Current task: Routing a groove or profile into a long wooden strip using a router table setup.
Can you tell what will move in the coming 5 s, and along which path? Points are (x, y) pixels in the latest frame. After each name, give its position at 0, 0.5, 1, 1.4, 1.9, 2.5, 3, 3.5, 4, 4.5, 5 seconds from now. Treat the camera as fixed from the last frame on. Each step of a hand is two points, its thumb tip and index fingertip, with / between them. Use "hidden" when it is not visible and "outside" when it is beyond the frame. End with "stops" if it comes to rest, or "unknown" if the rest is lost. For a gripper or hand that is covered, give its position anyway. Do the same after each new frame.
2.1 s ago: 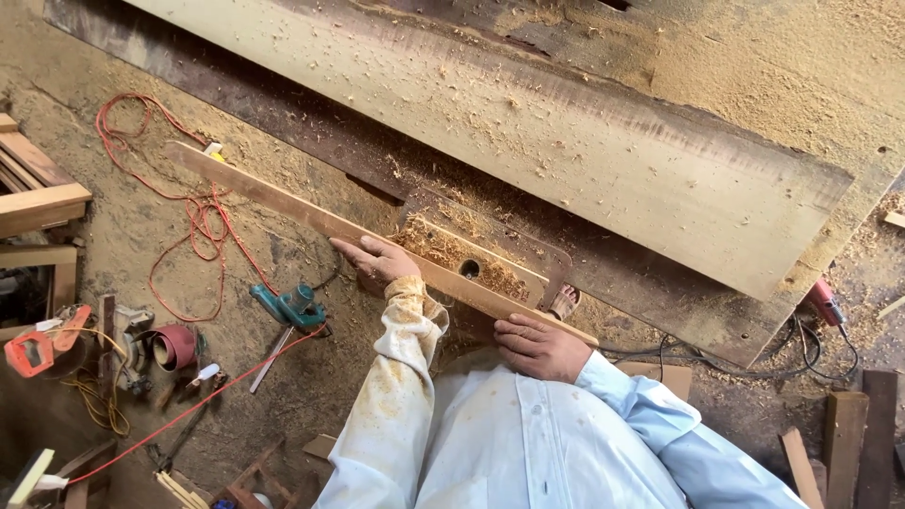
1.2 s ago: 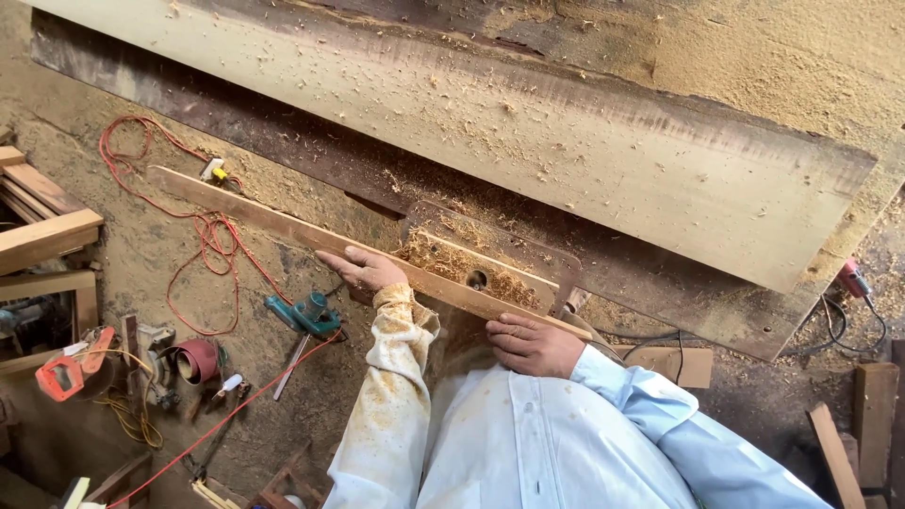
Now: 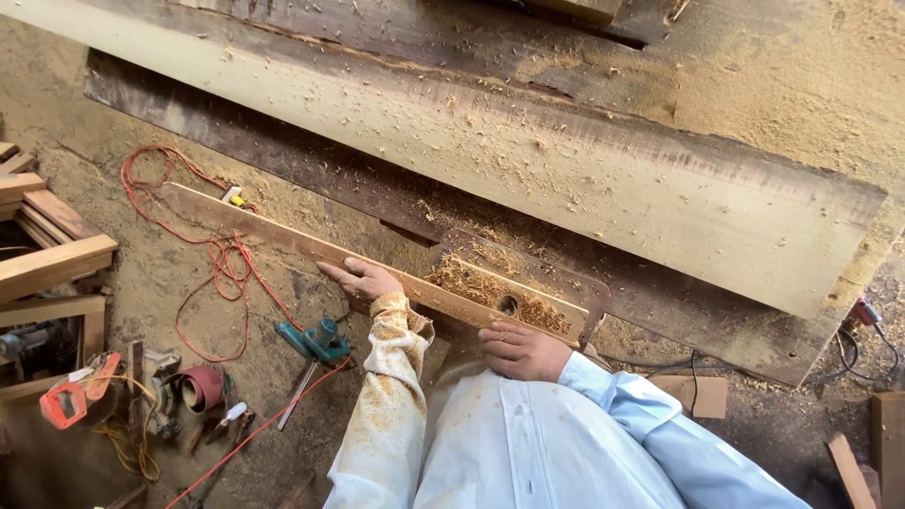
long wooden strip: (368, 269) (365, 273) (360, 277) (350, 269) (345, 261) (333, 258) (312, 251) (303, 246) (297, 245) (270, 239) (136, 382)
left hand: (349, 259)/(319, 260) (407, 284)/(376, 287) (432, 295)/(398, 301) (427, 291)/(398, 297) (420, 288)/(391, 293) (408, 272)/(378, 282) (411, 258)/(374, 279) (404, 247)/(370, 269) (389, 250)/(360, 271) (361, 247)/(331, 269) (263, 414)/(224, 417)
right hand: (487, 362)/(487, 360) (491, 382)/(485, 368) (514, 406)/(517, 389) (519, 412)/(506, 390) (522, 405)/(483, 375) (507, 377)/(470, 371) (496, 368)/(460, 359) (492, 377)/(469, 362) (484, 355)/(459, 348) (453, 342)/(431, 336) outside/(501, 508)

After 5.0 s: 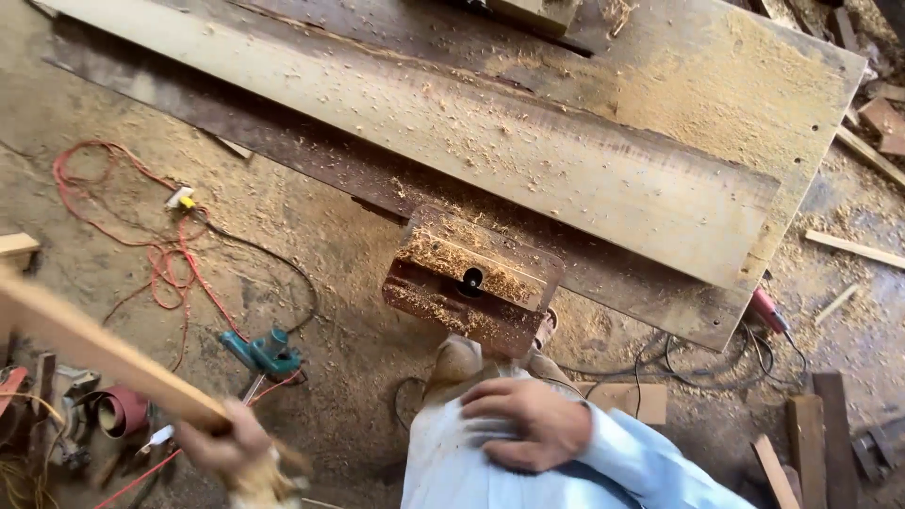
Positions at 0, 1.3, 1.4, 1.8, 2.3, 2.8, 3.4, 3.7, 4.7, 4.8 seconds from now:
long wooden strip: (68, 331) outside outside outside (833, 467) (784, 414) (722, 416) (714, 409) (686, 389) (686, 388)
left hand: (211, 377)/(165, 380) (422, 475)/(405, 489) (429, 480)/(403, 503) (469, 489)/outside (603, 479)/(587, 458) (575, 366)/(544, 341) (588, 368)/(549, 357) (567, 332)/(523, 332) (529, 324)/(497, 325) (527, 323)/(497, 325)
right hand: (486, 460)/(461, 435) (735, 503)/outside (724, 487)/outside (755, 499)/outside (827, 441)/(826, 424) (811, 440)/(813, 421) (736, 415)/(730, 432) (721, 409)/(713, 429) (694, 386)/(688, 406) (688, 383)/(684, 403)

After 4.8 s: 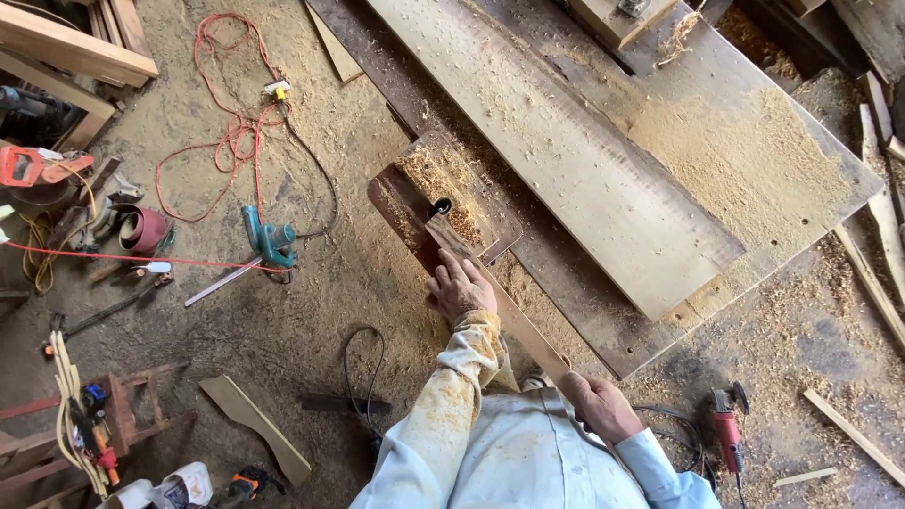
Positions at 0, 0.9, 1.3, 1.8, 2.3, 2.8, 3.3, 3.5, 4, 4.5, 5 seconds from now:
long wooden strip: (566, 378) (559, 369) (554, 361) (546, 346) (536, 335) (523, 323) (519, 309) (516, 306) (507, 302) (502, 291) (490, 277)
left hand: (465, 259)/(441, 252) (453, 248)/(431, 239) (446, 242)/(426, 231) (440, 233)/(418, 222) (431, 225)/(412, 210) (421, 214)/(403, 201) (419, 199)/(401, 187) (417, 197)/(399, 185) (409, 194)/(391, 181) (406, 182)/(390, 171) (396, 171)/(377, 159)
right hand: (568, 371)/(561, 398) (562, 357)/(550, 379) (554, 349)/(553, 377) (546, 333)/(537, 361) (531, 322)/(535, 355) (516, 309)/(520, 342) (514, 302)/(517, 332) (511, 300)/(515, 330) (503, 294)/(507, 324) (498, 286)/(503, 316) (489, 275)/(498, 302)

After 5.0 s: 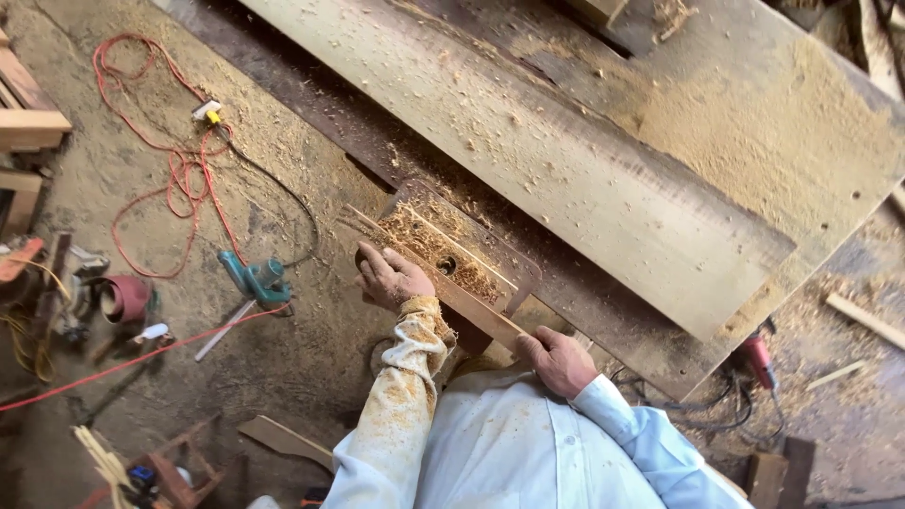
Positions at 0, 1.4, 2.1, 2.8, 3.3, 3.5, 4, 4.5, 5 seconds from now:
long wooden strip: (520, 342) (474, 313) (472, 309) (495, 325) (487, 317) (482, 313) (471, 304) (463, 299) (453, 292)
left hand: (384, 252)/(359, 243) (349, 224)/(323, 216) (422, 273)/(402, 266) (416, 276)/(400, 271) (410, 269)/(391, 261) (403, 266)/(384, 258) (394, 258)/(376, 252) (387, 252)/(368, 245) (380, 246)/(361, 240)
right hand: (517, 333)/(532, 354) (487, 310)/(510, 312) (482, 310)/(499, 315) (579, 384)/(581, 387) (566, 372)/(578, 394) (562, 368)/(574, 390) (550, 359)/(561, 378) (541, 355)/(552, 375) (534, 348)/(547, 370)

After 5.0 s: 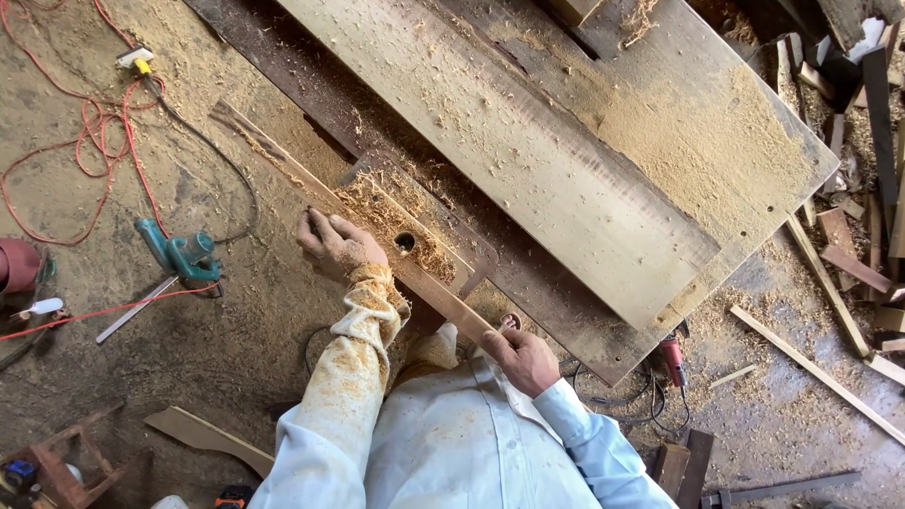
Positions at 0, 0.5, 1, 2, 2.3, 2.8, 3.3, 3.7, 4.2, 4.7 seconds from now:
long wooden strip: (406, 271) (391, 259) (372, 241) (356, 222) (358, 232) (364, 238) (355, 223) (342, 209) (323, 193) (318, 191)
left hand: (331, 218)/(311, 210) (320, 207)/(301, 197) (305, 190)/(284, 182) (321, 214)/(306, 207) (392, 258)/(363, 249) (391, 261)/(364, 252) (370, 244)/(347, 233) (358, 233)/(337, 221) (340, 213)/(315, 204) (341, 214)/(316, 206)
right hand: (483, 332)/(493, 355) (476, 322)/(485, 343) (461, 308)/(471, 328) (443, 293)/(468, 292) (439, 295)/(463, 294) (483, 343)/(490, 357) (467, 326)/(473, 337) (462, 312)/(471, 330) (444, 296)/(461, 318) (426, 352)/(411, 336)

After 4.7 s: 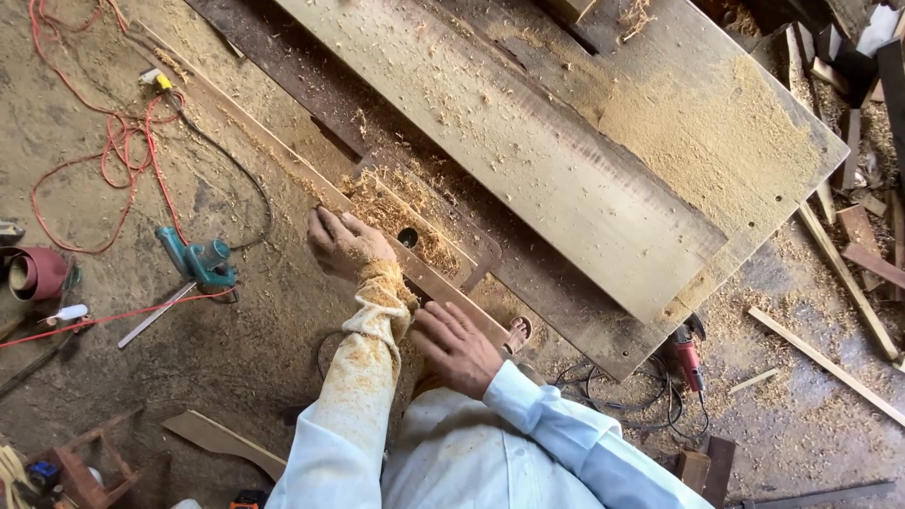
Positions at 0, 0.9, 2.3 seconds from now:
long wooden strip: (320, 191) (290, 160) (235, 118)
left hand: (343, 214)/(318, 206) (316, 187)/(293, 178) (262, 131)/(251, 140)
right hand: (427, 348)/(411, 332) (394, 322)/(383, 297) (345, 280)/(335, 252)

